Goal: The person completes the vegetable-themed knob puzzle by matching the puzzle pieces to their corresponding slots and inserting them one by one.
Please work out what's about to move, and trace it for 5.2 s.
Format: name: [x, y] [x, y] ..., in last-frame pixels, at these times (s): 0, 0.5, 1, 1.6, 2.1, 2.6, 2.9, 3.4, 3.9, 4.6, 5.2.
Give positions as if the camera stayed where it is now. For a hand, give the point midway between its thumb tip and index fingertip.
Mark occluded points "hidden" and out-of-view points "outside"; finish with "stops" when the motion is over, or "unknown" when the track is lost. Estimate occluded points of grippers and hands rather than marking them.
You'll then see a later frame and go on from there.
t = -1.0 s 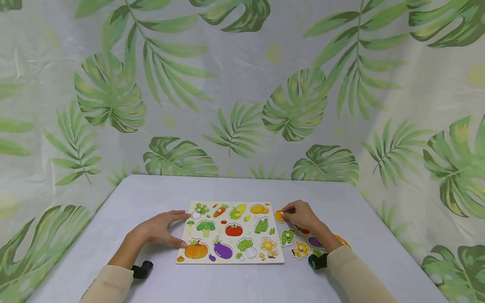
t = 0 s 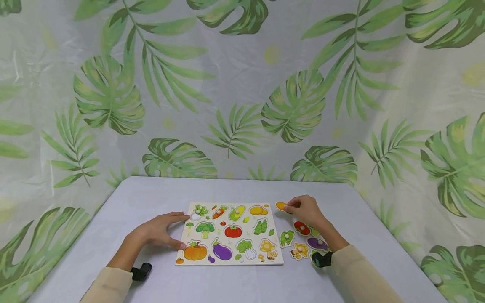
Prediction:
yellow-orange potato puzzle piece: [283, 206] [275, 205] [265, 204] [259, 207] stops
right hand: [288, 207] [279, 205] [269, 204] [264, 206] [262, 208] [262, 209] [261, 209] [264, 208] [272, 207] [287, 208] [306, 215]

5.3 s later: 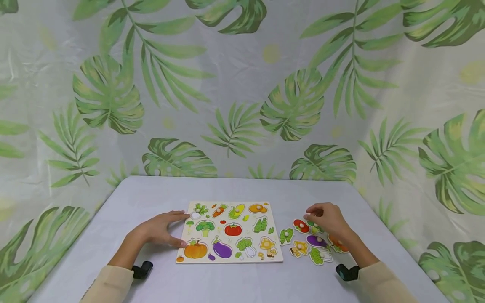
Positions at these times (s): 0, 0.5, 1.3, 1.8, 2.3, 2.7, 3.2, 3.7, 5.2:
green broccoli puzzle piece: [314, 227] [314, 227] [314, 226] [313, 226] [314, 221] [309, 217] [292, 214] [275, 211] [223, 218]
right hand: [307, 214] [315, 222] [318, 225] [318, 224] [319, 221] [312, 216] [297, 212] [279, 209] [229, 216]

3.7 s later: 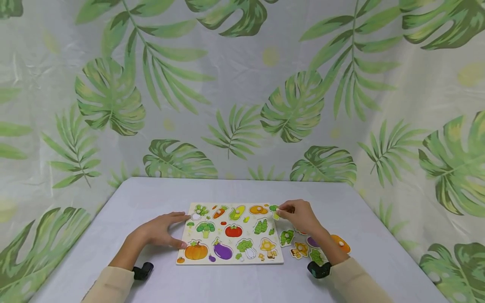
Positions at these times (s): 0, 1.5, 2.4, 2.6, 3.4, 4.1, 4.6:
green broccoli puzzle piece: [275, 212] [224, 219] [206, 226] stops
right hand: [280, 211] [229, 217] [212, 224] [210, 223] [208, 227] [209, 225] [224, 221]

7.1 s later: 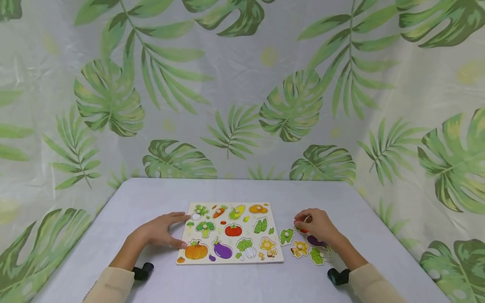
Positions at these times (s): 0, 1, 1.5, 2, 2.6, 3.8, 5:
red tomato puzzle piece: [301, 226] [301, 225] [302, 225] [300, 226] [290, 221] [260, 217] [233, 229]
right hand: [297, 221] [303, 225] [304, 225] [303, 224] [292, 219] [262, 216] [236, 228]

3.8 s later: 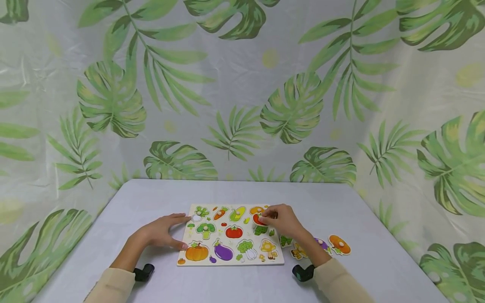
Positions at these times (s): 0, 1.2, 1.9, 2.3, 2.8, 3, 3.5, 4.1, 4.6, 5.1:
red tomato puzzle piece: [261, 219] [234, 231] stops
right hand: [263, 218] [237, 229] [236, 230] [236, 231] [236, 230] [236, 228] [238, 227] [251, 224] [266, 224] [280, 227]

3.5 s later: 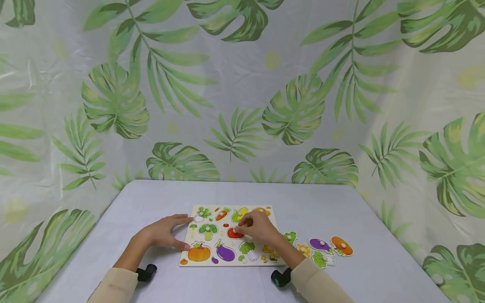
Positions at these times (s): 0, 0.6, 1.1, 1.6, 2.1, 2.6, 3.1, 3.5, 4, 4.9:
green pea pod puzzle piece: [289, 238] [289, 238] [289, 238] [289, 238] [289, 238] [289, 238] [289, 240] [289, 234] [290, 227] [275, 224]
right hand: [240, 227] [253, 225] [268, 225] [282, 228] [288, 233] [290, 236] [291, 235] [293, 231] [293, 228] [278, 223]

